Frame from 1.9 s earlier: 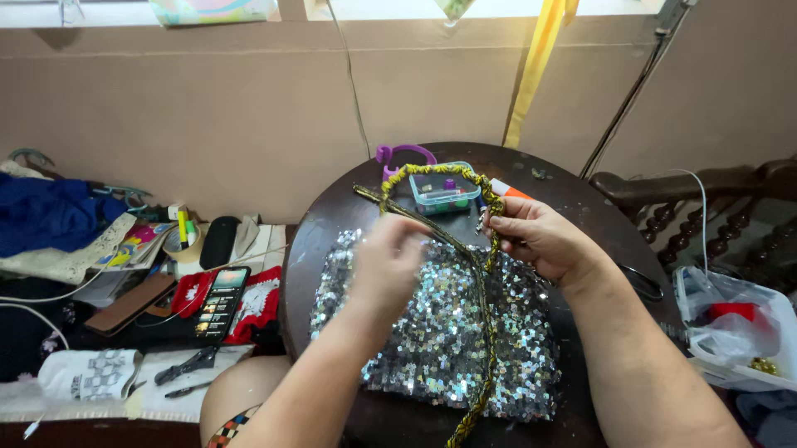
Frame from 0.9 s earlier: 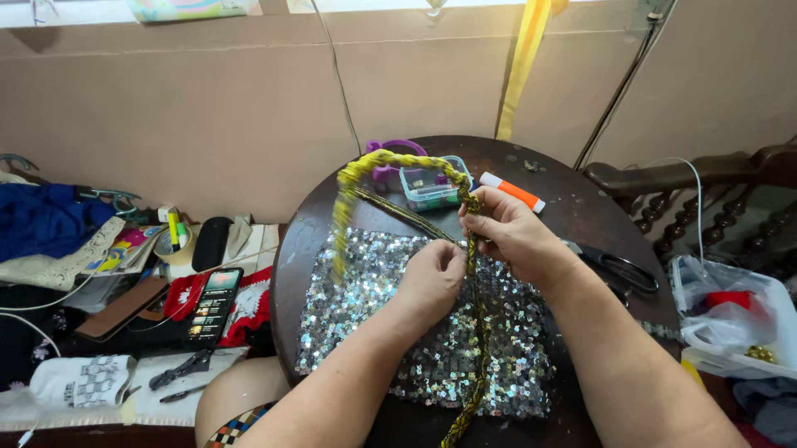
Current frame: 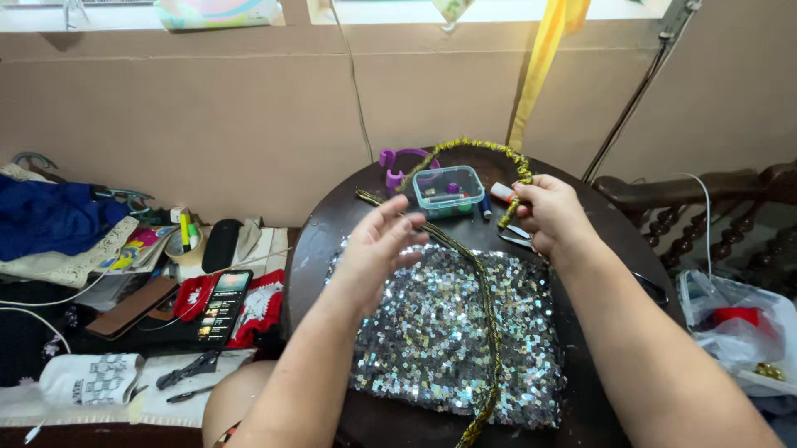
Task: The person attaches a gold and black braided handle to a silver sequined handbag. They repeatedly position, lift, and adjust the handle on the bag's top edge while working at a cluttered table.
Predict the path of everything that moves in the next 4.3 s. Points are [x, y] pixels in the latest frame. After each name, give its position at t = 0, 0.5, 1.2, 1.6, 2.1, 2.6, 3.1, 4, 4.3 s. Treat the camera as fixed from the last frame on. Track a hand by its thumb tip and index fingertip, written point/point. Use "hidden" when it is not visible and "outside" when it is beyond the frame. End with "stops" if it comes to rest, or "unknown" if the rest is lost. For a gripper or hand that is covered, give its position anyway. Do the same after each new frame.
long gold and black braided cord: [487, 299] [487, 299] [503, 323] [529, 304] [506, 320] [502, 325] [498, 325] [505, 324] [515, 346]
small gold metallic chain piece: hidden hidden hidden [475, 222] [423, 240] [424, 222] [419, 226] [417, 226] [421, 234]
left hand: [403, 222]/[402, 202] [423, 251]/[425, 245] [400, 222]/[408, 219] [414, 236]/[417, 222] [434, 253]/[438, 240] [446, 253]/[449, 233] [420, 228]/[441, 236] [375, 195]/[401, 201] [376, 195]/[401, 201]
right hand: [518, 184]/[519, 187] [510, 164]/[514, 171] [449, 269]/[450, 264] [464, 231]/[450, 217] [434, 238]/[428, 233] [434, 230]/[435, 231] [431, 235]/[433, 237] [473, 265]/[465, 241] [464, 274]/[462, 253]

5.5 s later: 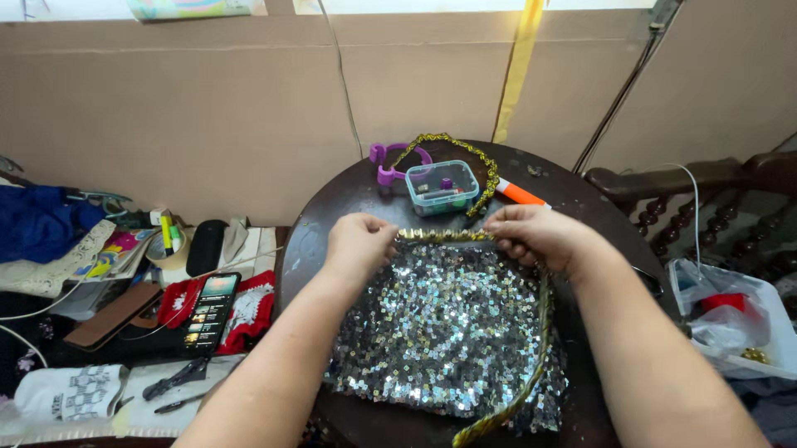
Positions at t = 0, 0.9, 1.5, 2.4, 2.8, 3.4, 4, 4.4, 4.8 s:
long gold and black braided cord: [544, 280] [508, 282] [539, 279] [540, 286] [517, 317] [523, 313] [496, 299] [495, 298] [508, 286]
small gold metallic chain piece: [441, 235] [439, 233] [436, 231] [424, 265] [393, 272] [402, 271] [396, 254] [388, 248] [411, 241]
left hand: [395, 228]/[392, 233] [396, 235]/[386, 241] [384, 224]/[380, 231] [385, 272]/[379, 246] [402, 287]/[385, 253] [389, 280]/[385, 276] [397, 280]/[393, 276] [375, 265]/[375, 254] [387, 270]/[380, 263]
right hand: [492, 227]/[493, 232] [481, 224]/[477, 232] [492, 231]/[478, 235] [442, 265]/[442, 263] [406, 271]/[403, 265] [418, 264]/[414, 257] [402, 243]/[398, 240] [407, 234]/[402, 234] [420, 234]/[416, 236]

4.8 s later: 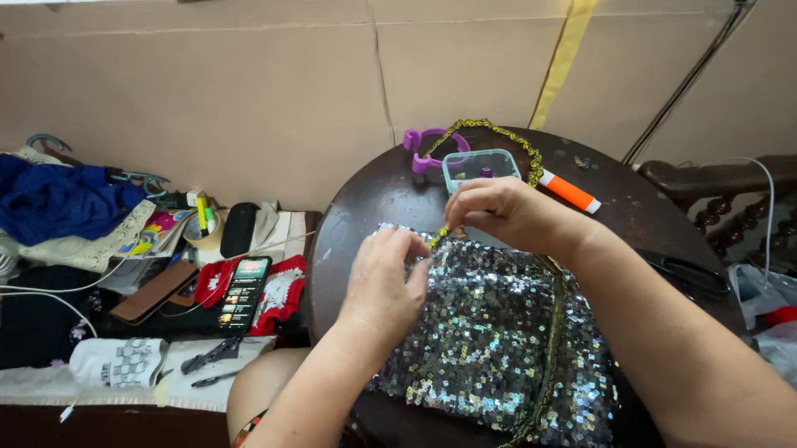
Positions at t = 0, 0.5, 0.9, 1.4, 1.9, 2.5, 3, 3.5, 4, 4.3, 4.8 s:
long gold and black braided cord: [558, 286] [553, 293] [556, 298] [547, 298] [550, 299] [549, 289] [551, 285] [552, 287] [548, 291] [556, 293] [562, 311]
small gold metallic chain piece: [451, 234] [454, 261] [450, 244] [441, 254] [444, 244] [468, 216] [457, 227] [459, 251] [457, 242] [459, 246] [448, 258]
left hand: [425, 263]/[418, 256] [435, 261]/[441, 257] [430, 260]/[437, 248] [403, 247]/[405, 238] [410, 251]/[410, 242] [453, 226]/[453, 205] [428, 232]/[423, 224] [427, 258]/[424, 246] [431, 253]/[437, 270] [430, 260]/[431, 270] [431, 270]/[424, 273]
right hand: [461, 227]/[456, 229] [459, 239]/[456, 236] [469, 229]/[462, 221] [462, 258]/[445, 236] [469, 235]/[462, 226] [472, 229]/[470, 222] [486, 235]/[489, 232] [493, 250]/[491, 236] [479, 253]/[473, 245] [488, 247]/[483, 245] [465, 264]/[463, 253]

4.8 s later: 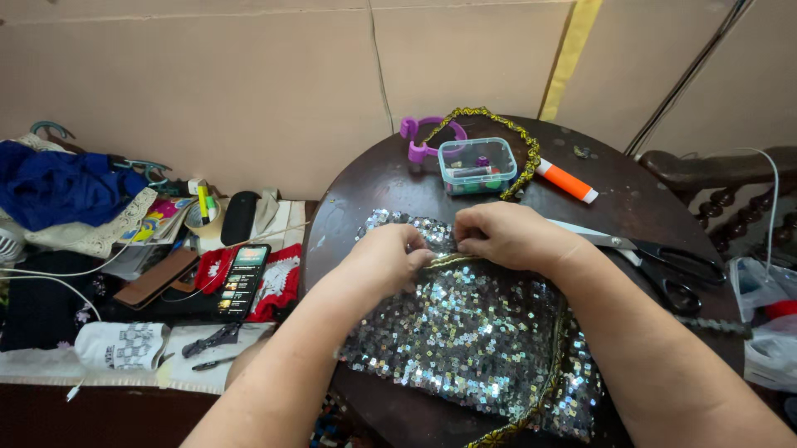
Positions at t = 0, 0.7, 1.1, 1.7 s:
long gold and black braided cord: [560, 301] [547, 292] stops
small gold metallic chain piece: [446, 246] [453, 225] [438, 237] [426, 266]
left hand: [429, 259]/[422, 261] [435, 250]/[433, 218] [411, 251]/[423, 234] [397, 285]/[401, 272]
right hand: [463, 253]/[461, 242] [457, 224]/[443, 223] [456, 238]/[457, 238] [451, 269]/[446, 259]

